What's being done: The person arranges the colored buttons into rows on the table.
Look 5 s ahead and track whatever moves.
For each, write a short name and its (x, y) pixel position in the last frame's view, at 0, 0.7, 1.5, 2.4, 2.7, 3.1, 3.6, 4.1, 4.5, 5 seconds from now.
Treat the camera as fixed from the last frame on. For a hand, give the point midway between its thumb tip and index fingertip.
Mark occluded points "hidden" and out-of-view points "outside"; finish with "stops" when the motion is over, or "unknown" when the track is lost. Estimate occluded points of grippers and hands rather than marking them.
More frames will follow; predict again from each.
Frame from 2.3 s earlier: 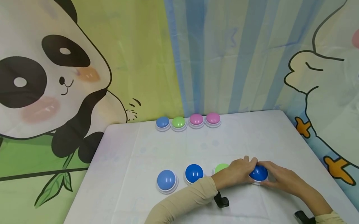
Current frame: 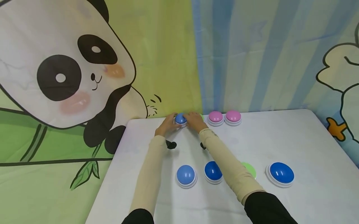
light blue button: (181, 119) (179, 119) (182, 123) (187, 140) (186, 144) (184, 148) (183, 166) (181, 194) (183, 203) (184, 205)
left hand: (177, 119) (178, 119) (179, 124) (183, 142) (182, 146) (180, 151) (180, 168) (179, 195) (180, 205) (182, 206)
right hand: (183, 120) (181, 119) (181, 124) (186, 142) (186, 146) (184, 151) (182, 170) (179, 199) (179, 209) (181, 209)

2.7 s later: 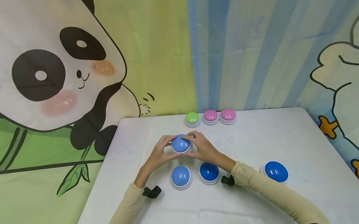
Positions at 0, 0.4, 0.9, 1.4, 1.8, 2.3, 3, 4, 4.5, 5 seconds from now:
light blue button: (181, 144) (178, 150) (178, 169) (176, 197) (177, 206) stops
left hand: (177, 147) (174, 153) (175, 170) (174, 199) (175, 208) (177, 209) (176, 209) (180, 124) (189, 121) (188, 120)
right hand: (181, 147) (179, 153) (177, 173) (174, 203) (174, 213) (177, 213) (176, 211) (191, 125) (193, 121) (191, 120)

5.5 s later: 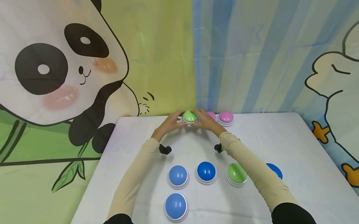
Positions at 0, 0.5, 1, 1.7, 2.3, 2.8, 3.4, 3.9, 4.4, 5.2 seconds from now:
green button: (190, 117) (195, 118) (198, 121) (202, 139) (204, 148) (207, 170) (208, 186) (209, 195) (209, 200) (208, 203)
left hand: (186, 118) (190, 120) (192, 123) (196, 142) (199, 153) (201, 172) (203, 189) (206, 198) (207, 202) (206, 206)
right hand: (189, 118) (197, 120) (199, 123) (204, 142) (207, 153) (208, 174) (209, 192) (210, 201) (210, 205) (208, 206)

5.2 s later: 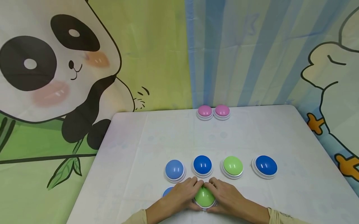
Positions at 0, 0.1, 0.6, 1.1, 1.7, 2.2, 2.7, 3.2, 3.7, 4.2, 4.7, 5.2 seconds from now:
pink button: (205, 112) (205, 112) (205, 112) (205, 112) (205, 112) (205, 112) (205, 113) (206, 112) (204, 113) (205, 119) (203, 125) (203, 146)
left hand: (202, 199) (202, 199) (204, 195) (204, 175) (200, 130) (193, 112) (201, 113) (203, 112) (200, 115) (200, 122) (197, 127) (198, 150)
right hand: (204, 199) (204, 200) (202, 197) (203, 178) (200, 130) (206, 113) (205, 113) (205, 114) (203, 116) (204, 121) (203, 128) (203, 151)

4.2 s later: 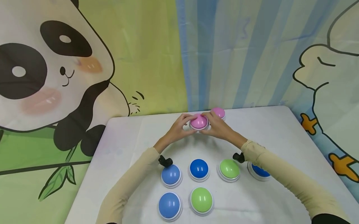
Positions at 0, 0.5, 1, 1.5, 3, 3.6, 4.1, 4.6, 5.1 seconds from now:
pink button: (199, 123) (197, 128) (197, 150) (211, 159) (235, 184) (240, 202) stops
left hand: (195, 125) (193, 130) (193, 153) (207, 161) (233, 186) (237, 205) (238, 204) (236, 201) (235, 203)
right hand: (199, 124) (198, 132) (199, 154) (213, 162) (235, 188) (239, 208) (238, 207) stops

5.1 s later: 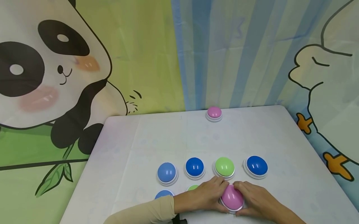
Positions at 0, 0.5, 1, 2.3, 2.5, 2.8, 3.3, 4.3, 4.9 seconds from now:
pink button: (214, 113) (214, 113) (214, 113) (213, 114) (213, 115) (214, 120) (217, 142) (247, 148) (264, 164)
left hand: (229, 201) (228, 190) (212, 140) (209, 114) (209, 115) (209, 121) (212, 144) (242, 151) (258, 167)
right hand: (231, 203) (230, 190) (223, 144) (213, 115) (212, 116) (212, 121) (216, 144) (247, 152) (264, 167)

